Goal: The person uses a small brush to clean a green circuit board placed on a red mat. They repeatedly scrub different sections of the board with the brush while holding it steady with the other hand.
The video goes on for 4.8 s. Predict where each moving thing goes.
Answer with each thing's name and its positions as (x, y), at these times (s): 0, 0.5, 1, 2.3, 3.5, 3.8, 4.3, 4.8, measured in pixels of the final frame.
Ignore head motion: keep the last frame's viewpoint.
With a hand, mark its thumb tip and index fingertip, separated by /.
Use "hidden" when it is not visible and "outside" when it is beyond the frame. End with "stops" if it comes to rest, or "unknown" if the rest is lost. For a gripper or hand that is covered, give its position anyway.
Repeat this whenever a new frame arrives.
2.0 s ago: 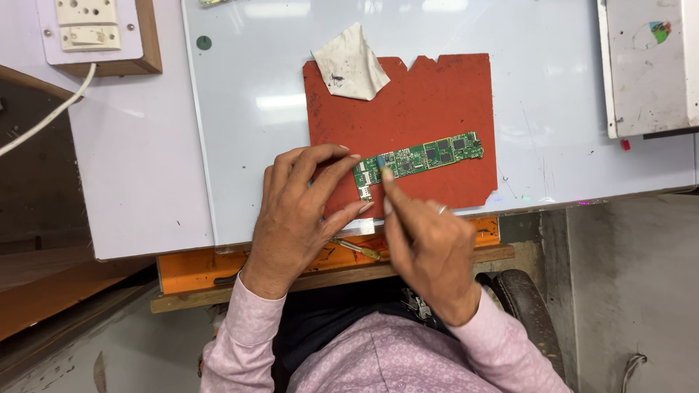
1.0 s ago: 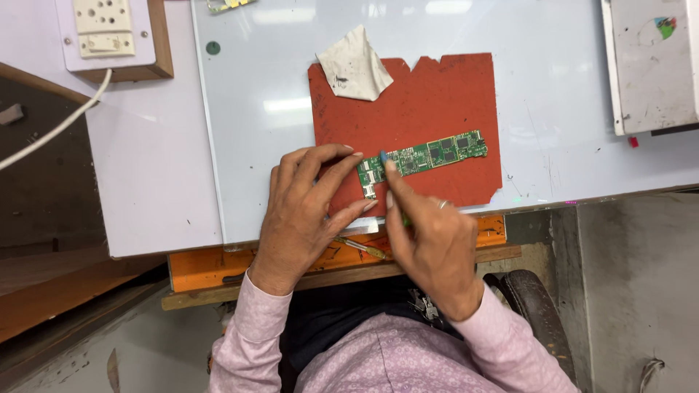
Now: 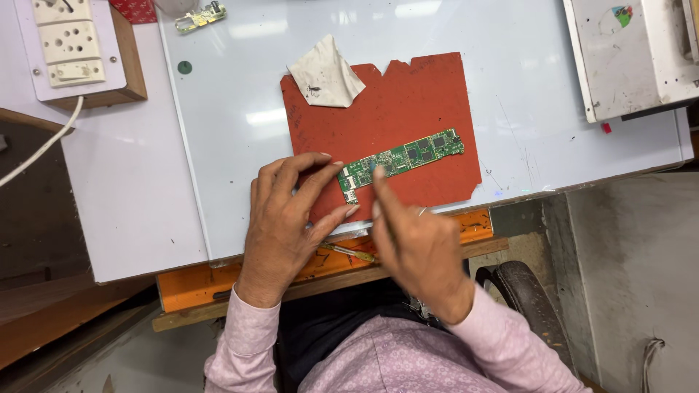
blue and green toothbrush: (375, 168) (377, 151) (377, 173) (473, 164) (448, 168) (440, 167) (443, 165) (428, 171)
right hand: (381, 204)/(380, 162) (382, 200)/(377, 158) (384, 209)/(380, 169) (487, 168)/(478, 151) (471, 166)/(459, 159) (468, 168)/(454, 160) (475, 166)/(457, 158) (462, 172)/(438, 169)

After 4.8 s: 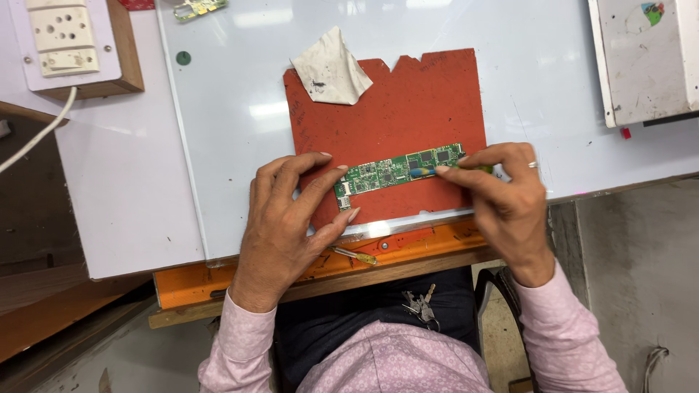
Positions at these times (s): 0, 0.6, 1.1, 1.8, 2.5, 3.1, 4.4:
blue and green toothbrush: (433, 171) (405, 181) (384, 180) (378, 167) (387, 180) (452, 167) (381, 187)
right hand: (469, 173)/(444, 170) (442, 187)/(412, 180) (428, 193)/(395, 179) (419, 176)/(391, 166) (434, 195)/(402, 176) (493, 182)/(465, 161) (430, 203)/(395, 186)

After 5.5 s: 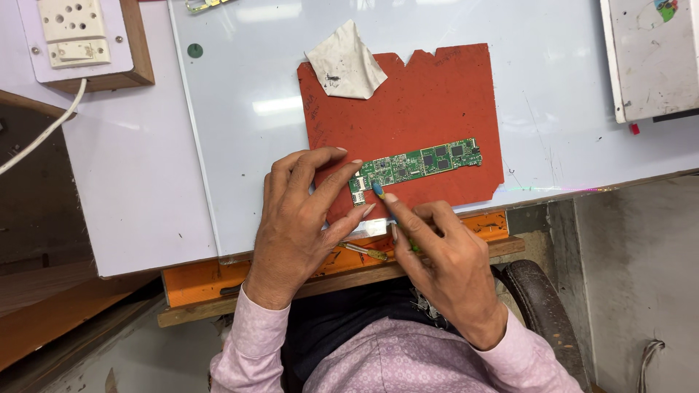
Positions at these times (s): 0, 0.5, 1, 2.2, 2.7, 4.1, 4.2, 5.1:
blue and green toothbrush: (381, 195) (379, 192) (383, 173) (406, 172) (390, 193) (474, 168) (474, 167) (460, 168)
right hand: (398, 233)/(390, 194) (391, 222)/(385, 186) (390, 215)/(389, 178) (404, 210)/(403, 177) (402, 222)/(399, 186) (518, 172)/(491, 162) (510, 169)/(482, 165) (493, 175)/(457, 166)

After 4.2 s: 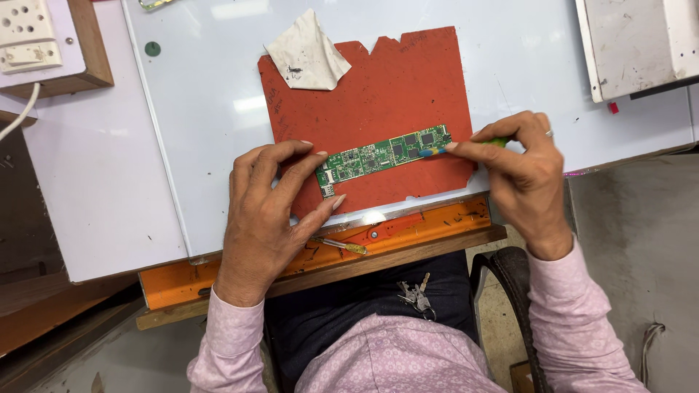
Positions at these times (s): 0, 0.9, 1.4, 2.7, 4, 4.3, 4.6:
blue and green toothbrush: (443, 150) (431, 152) (425, 152) (458, 138) (477, 129) (465, 134) (471, 132)
right hand: (481, 150)/(451, 146) (465, 157)/(426, 150) (469, 154)/(429, 149) (476, 141)/(452, 144) (492, 129)/(468, 132) (491, 135)/(463, 137) (491, 137)/(467, 136)

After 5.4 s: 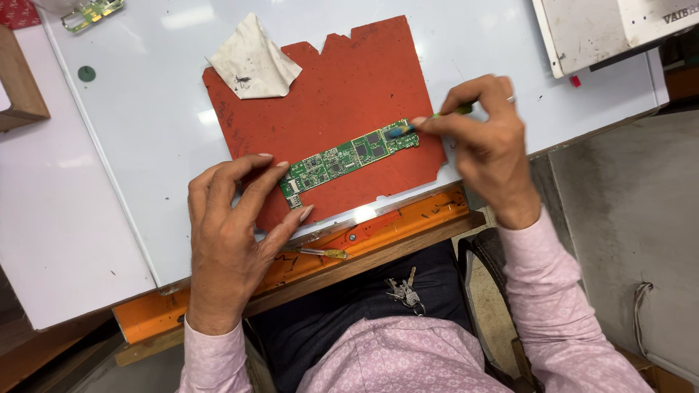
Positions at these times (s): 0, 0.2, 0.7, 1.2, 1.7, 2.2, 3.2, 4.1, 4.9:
blue and green toothbrush: (433, 118) (444, 111) (408, 122) (452, 122) (444, 138) (444, 148) (434, 149) (432, 153) (424, 159)
right hand: (441, 120)/(419, 124) (435, 113)/(419, 117) (451, 119)/(423, 120) (448, 134)/(441, 104) (443, 144)/(427, 118) (433, 151)/(415, 129) (424, 151)/(408, 131) (419, 147)/(411, 133) (420, 155)/(405, 133)

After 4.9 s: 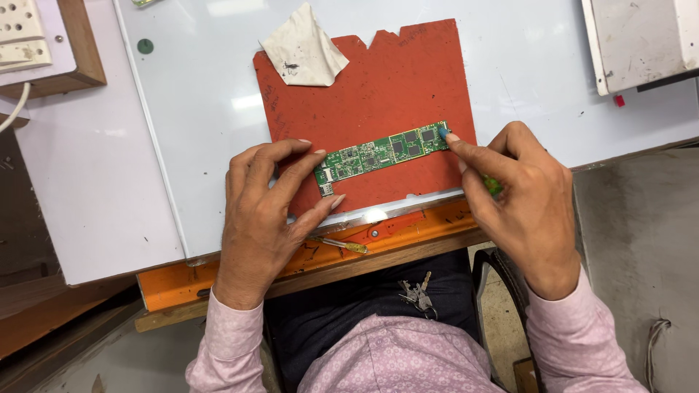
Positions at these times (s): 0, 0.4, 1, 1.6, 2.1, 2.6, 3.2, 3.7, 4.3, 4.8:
blue and green toothbrush: (465, 159) (461, 154) (454, 155) (458, 167) (453, 171) (449, 173) (432, 163) (430, 163) (433, 158) (419, 178)
right hand: (462, 155)/(451, 130) (460, 156)/(446, 127) (453, 162)/(444, 126) (453, 163)/(440, 131) (449, 167)/(435, 135) (444, 169)/(430, 139) (434, 170)/(422, 135) (432, 169)/(418, 139) (435, 163)/(427, 130) (420, 178)/(405, 145)

